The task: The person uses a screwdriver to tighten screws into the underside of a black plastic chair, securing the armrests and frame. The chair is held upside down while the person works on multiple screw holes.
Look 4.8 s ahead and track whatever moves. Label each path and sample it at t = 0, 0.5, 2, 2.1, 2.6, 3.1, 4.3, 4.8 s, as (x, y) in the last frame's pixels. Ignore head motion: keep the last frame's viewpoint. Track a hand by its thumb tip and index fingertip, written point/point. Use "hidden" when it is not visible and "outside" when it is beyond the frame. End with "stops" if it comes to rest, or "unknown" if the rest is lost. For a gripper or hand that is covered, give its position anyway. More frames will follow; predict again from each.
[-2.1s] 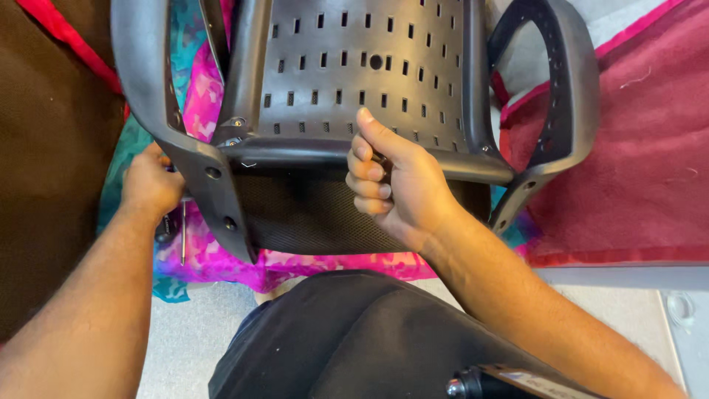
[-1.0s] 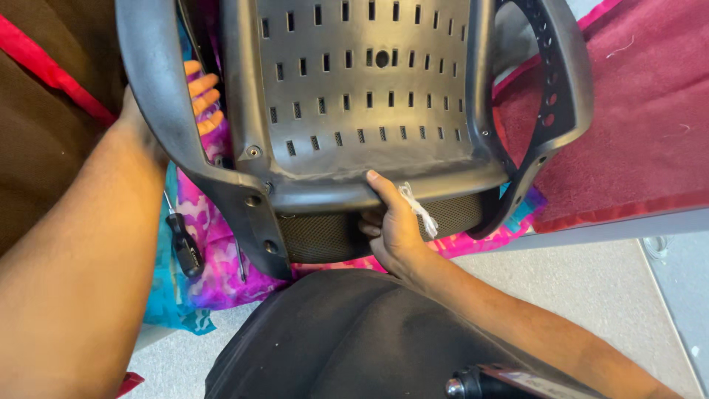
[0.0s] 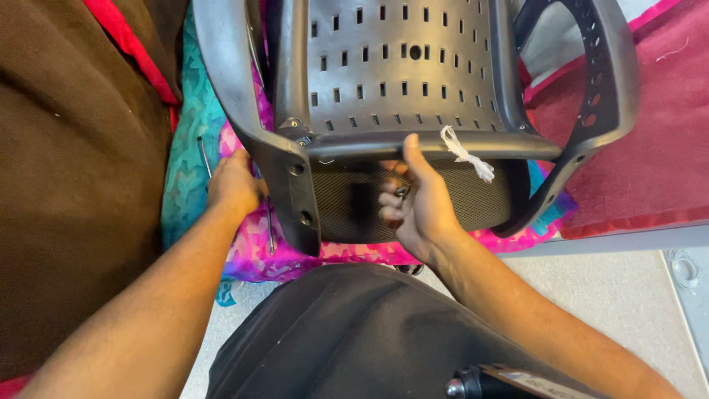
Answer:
teal and white screwdriver: hidden (191, 157) (184, 159) (182, 159) (164, 185) (172, 204) (252, 178) (251, 190)
small bunch of metal screws: (401, 192) (344, 217) hidden hidden (303, 250) hidden hidden hidden
left hand: (263, 186)/(250, 155) (190, 146)/(194, 142) (218, 132)/(209, 134) (214, 132)/(206, 134) (196, 155)/(187, 155) (200, 176)/(193, 179) (281, 155)/(263, 156) (278, 164)/(261, 171)
right hand: (410, 142)/(391, 167) (340, 204)/(312, 190) (392, 179)/(385, 168) (397, 176)/(390, 165) (308, 236)/(295, 233) (256, 194)/(247, 184) (324, 196)/(324, 185) (308, 169)/(312, 161)

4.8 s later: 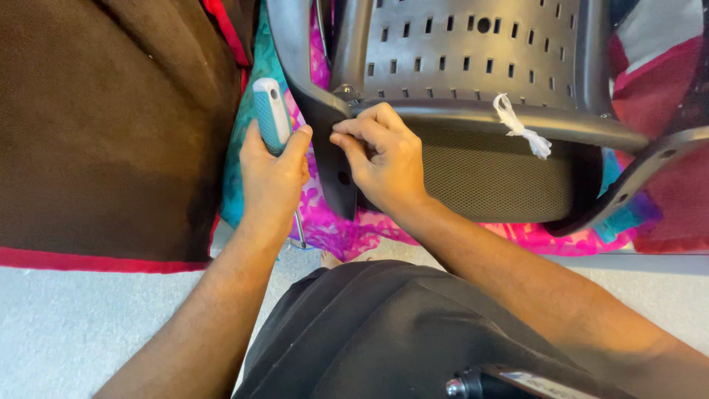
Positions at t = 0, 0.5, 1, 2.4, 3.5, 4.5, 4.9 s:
black slotted plastic chair backrest: (471, 49) (471, 49) (471, 49) (471, 49) (450, 52) (438, 91) (435, 92)
teal and white screwdriver: (279, 150) (273, 140) (269, 133) (381, 203) (437, 161) (430, 226) (422, 228)
left hand: (308, 127)/(291, 132) (300, 120)/(286, 121) (299, 114)/(285, 115) (257, 75)/(272, 88) (302, 36)/(307, 38) (201, 20)/(288, 14) (297, 48)/outside
right hand: (336, 135)/(340, 127) (348, 143)/(353, 137) (352, 147)/(359, 144) (363, 208)/(365, 188) (456, 105)/(448, 126) (430, 188)/(431, 202) (426, 188)/(428, 203)

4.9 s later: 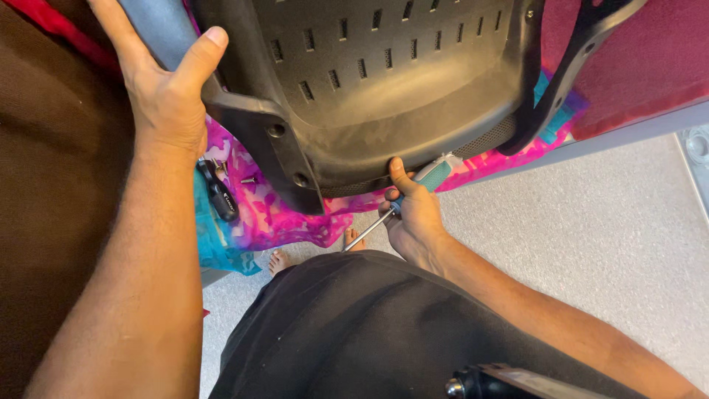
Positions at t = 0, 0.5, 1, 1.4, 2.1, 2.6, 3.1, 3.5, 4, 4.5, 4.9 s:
black slotted plastic chair backrest: (382, 61) (389, 61) (389, 54) (385, 48) (385, 55) (389, 36) outside outside outside outside (422, 0)
teal and white screwdriver: (404, 199) (408, 197) (422, 199) (450, 158) (368, 206) (359, 204) (354, 209) (355, 202) (348, 206) (335, 201) (337, 207)
left hand: (217, 51)/outside (230, 17)/outside (222, 9)/outside outside (222, 2)/outside (227, 1)/outside outside outside outside outside outside
right hand: (397, 160)/(403, 173) (401, 161)/(406, 175) (435, 158)/(421, 170) (491, 142)/(472, 132) (395, 238)/(385, 188) (380, 246)/(372, 191) (372, 259)/(366, 204) (381, 242)/(359, 201) (367, 247)/(355, 196) (338, 242)/(340, 191) (337, 256)/(345, 196)

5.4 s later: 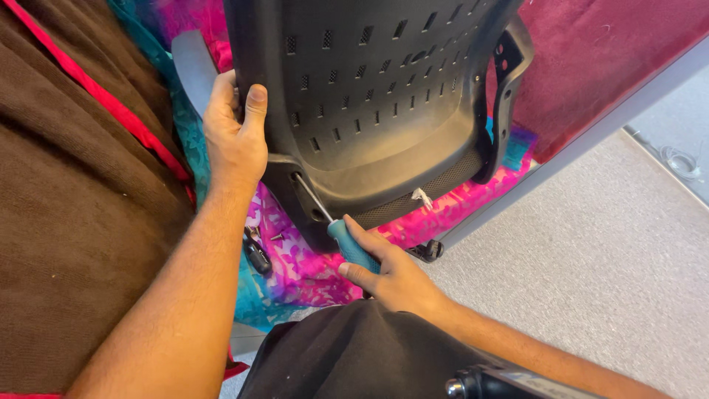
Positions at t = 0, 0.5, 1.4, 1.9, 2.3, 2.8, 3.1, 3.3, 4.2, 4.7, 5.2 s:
black slotted plastic chair backrest: (374, 78) (372, 80) (376, 117) (378, 120) (376, 120) (377, 120) (378, 120) (378, 120) (382, 122) (379, 120) (376, 119)
left hand: (262, 85)/(256, 78) (263, 89)/(257, 79) (260, 82)/(258, 77) (251, 93)/(241, 125) (244, 95)/(235, 106) unknown
right hand: (340, 268)/(348, 214) (352, 239)/(333, 225) (346, 258)/(336, 224) (340, 254)/(330, 218) (340, 258)/(330, 225) (342, 257)/(331, 225) (343, 257)/(332, 223) (342, 255)/(330, 219) (339, 258)/(331, 223) stops

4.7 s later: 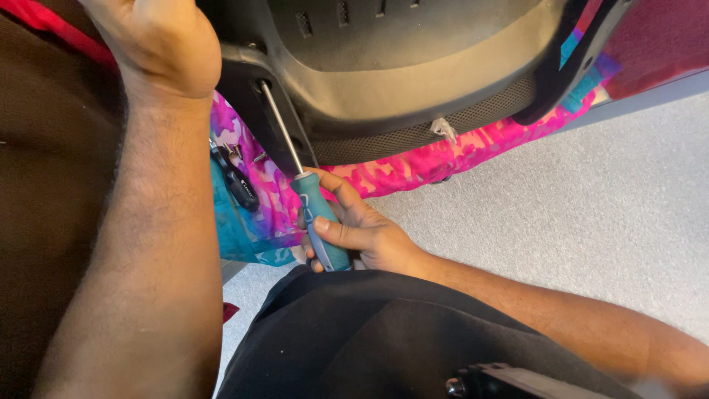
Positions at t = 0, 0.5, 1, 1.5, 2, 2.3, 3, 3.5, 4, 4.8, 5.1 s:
black slotted plastic chair backrest: (394, 32) (389, 30) (390, 30) (395, 33) (394, 30) (387, 30) (395, 18) (389, 8) (392, 9) (389, 8) (386, 6)
teal and white screwdriver: (307, 186) (308, 189) (307, 187) (309, 186) (320, 182) (312, 180) (320, 173) (311, 175) stops
right hand: (318, 224)/(308, 174) (318, 225)/(308, 175) (315, 224)/(307, 172) (315, 224)/(309, 170) (332, 196)/(321, 185) (329, 192)/(317, 201) (319, 173)/(319, 190) (330, 178)/(316, 193) (343, 164)/(320, 183) (328, 160)/(302, 185) (329, 161)/(304, 184)

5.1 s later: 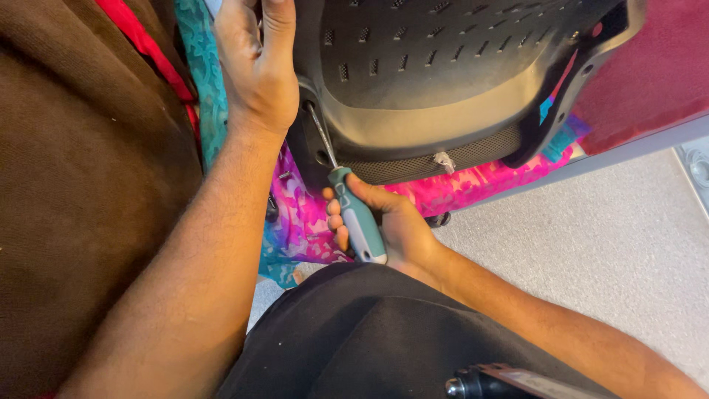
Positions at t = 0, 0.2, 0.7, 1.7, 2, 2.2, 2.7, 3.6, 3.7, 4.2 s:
black slotted plastic chair backrest: (423, 55) (422, 57) (422, 56) (411, 53) stops
teal and white screwdriver: (343, 185) (344, 186) (341, 185) (355, 196) (372, 192) (377, 189) (384, 186) (458, 202) (476, 203) (522, 195)
metal screw: (286, 175) (286, 175) (286, 175) hidden hidden hidden hidden (411, 118) (420, 121) (451, 116)
left hand: outside/(292, 7) outside/(288, 8) outside/(290, 11) outside/(254, 17) outside/(215, 14) (217, 72)/(215, 75) (261, 173)/(253, 163) (411, 115)/(414, 112) (418, 121)/(422, 116) (458, 109)/(459, 114)
right hand: (357, 176)/(333, 196) (352, 166)/(337, 207) (330, 182)/(334, 206) (362, 184)/(345, 209) (374, 194)/(358, 201) (379, 195)/(362, 197) (386, 193)/(369, 193) (472, 218)/(459, 196) (489, 219)/(475, 196) (521, 215)/(527, 178)

